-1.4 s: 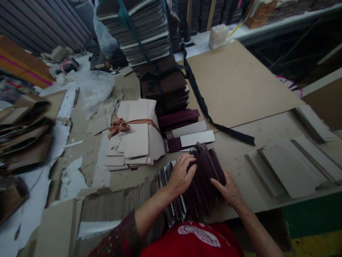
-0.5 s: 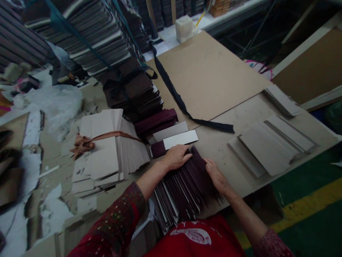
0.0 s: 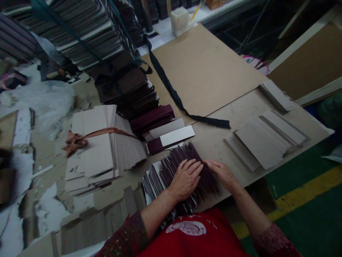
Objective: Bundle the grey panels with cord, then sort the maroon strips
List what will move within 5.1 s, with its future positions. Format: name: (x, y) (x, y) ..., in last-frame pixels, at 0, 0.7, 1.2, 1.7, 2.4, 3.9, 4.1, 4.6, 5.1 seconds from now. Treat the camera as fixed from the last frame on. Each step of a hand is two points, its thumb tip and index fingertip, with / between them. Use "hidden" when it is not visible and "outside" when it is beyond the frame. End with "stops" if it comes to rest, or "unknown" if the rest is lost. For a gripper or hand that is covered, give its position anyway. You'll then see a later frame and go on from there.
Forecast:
right hand: (207, 163)/(203, 162) (204, 167)/(202, 163) (205, 166)/(202, 162) (204, 166)/(202, 162) (206, 164)/(202, 162) (210, 164)/(202, 154) (207, 166)/(201, 162) (206, 165)/(201, 159) (206, 167)/(201, 164)

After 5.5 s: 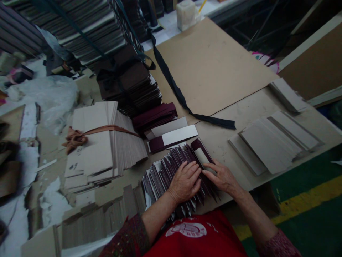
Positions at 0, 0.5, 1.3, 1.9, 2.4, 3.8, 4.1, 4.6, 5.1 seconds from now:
right hand: (205, 170)/(203, 166) (210, 168)/(203, 158) (204, 171)/(202, 166) (210, 169)/(202, 164) (203, 170)/(201, 166) (204, 171)/(200, 164) (208, 171)/(199, 163) (202, 172)/(199, 164) (202, 171)/(198, 166)

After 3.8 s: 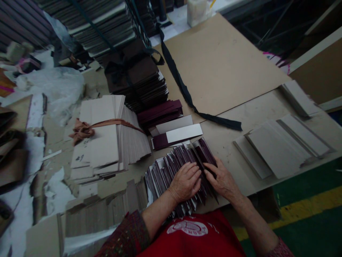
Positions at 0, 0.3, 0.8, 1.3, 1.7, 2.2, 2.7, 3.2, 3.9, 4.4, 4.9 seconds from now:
left hand: (199, 180)/(203, 172) (199, 180)/(202, 173) (198, 180)/(202, 172) (195, 184)/(199, 175) (196, 184)/(200, 173) (197, 184)/(200, 173) (195, 184)/(199, 174) stops
right hand: (207, 171)/(203, 164) (212, 170)/(203, 162) (206, 172)/(203, 163) (205, 170)/(202, 165) (203, 171)/(202, 168) (204, 171)/(202, 165) (202, 171)/(200, 165) (205, 170)/(200, 161) (200, 171)/(199, 165) (202, 170)/(199, 165) (202, 169)/(200, 168)

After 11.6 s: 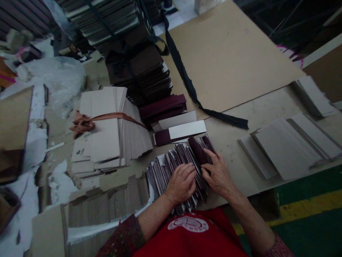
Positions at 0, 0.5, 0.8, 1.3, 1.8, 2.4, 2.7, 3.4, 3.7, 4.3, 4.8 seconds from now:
right hand: (204, 168)/(201, 169) (207, 166)/(199, 161) (199, 168)/(199, 165) (203, 167)/(200, 165) (199, 167)/(199, 166) (205, 167)/(198, 160) (197, 168)/(199, 166) stops

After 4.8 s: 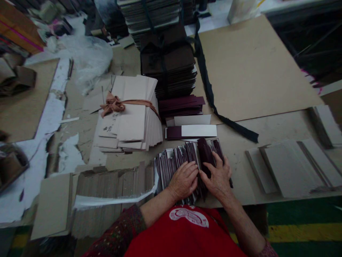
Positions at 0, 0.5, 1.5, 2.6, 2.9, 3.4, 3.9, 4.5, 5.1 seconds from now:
right hand: (202, 170)/(204, 164) (203, 170)/(204, 163) (201, 169)/(201, 165) (206, 167)/(204, 162) (206, 168)/(200, 159) (199, 167)/(198, 168) (201, 168)/(198, 168) (200, 169)/(198, 168) (204, 168)/(202, 171)

